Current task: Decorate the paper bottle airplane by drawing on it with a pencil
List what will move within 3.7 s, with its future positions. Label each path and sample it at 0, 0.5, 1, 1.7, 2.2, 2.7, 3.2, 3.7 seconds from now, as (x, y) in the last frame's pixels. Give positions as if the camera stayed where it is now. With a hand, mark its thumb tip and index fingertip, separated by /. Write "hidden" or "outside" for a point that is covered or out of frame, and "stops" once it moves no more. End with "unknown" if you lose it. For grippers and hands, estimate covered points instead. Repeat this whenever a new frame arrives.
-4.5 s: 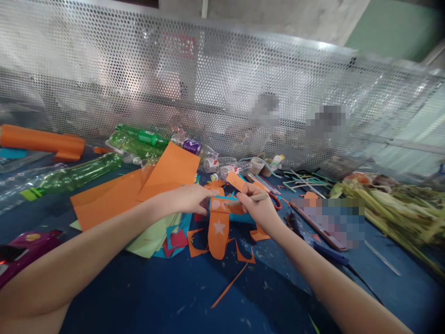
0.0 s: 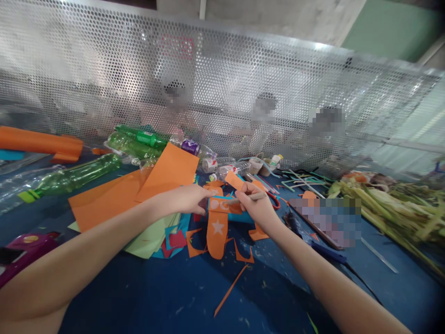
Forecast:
right hand: (236, 193)/(244, 200) (236, 194)/(244, 200) (236, 195)/(243, 199) (237, 196)/(245, 199) (247, 178)/(248, 192) (234, 193)/(243, 200) stops

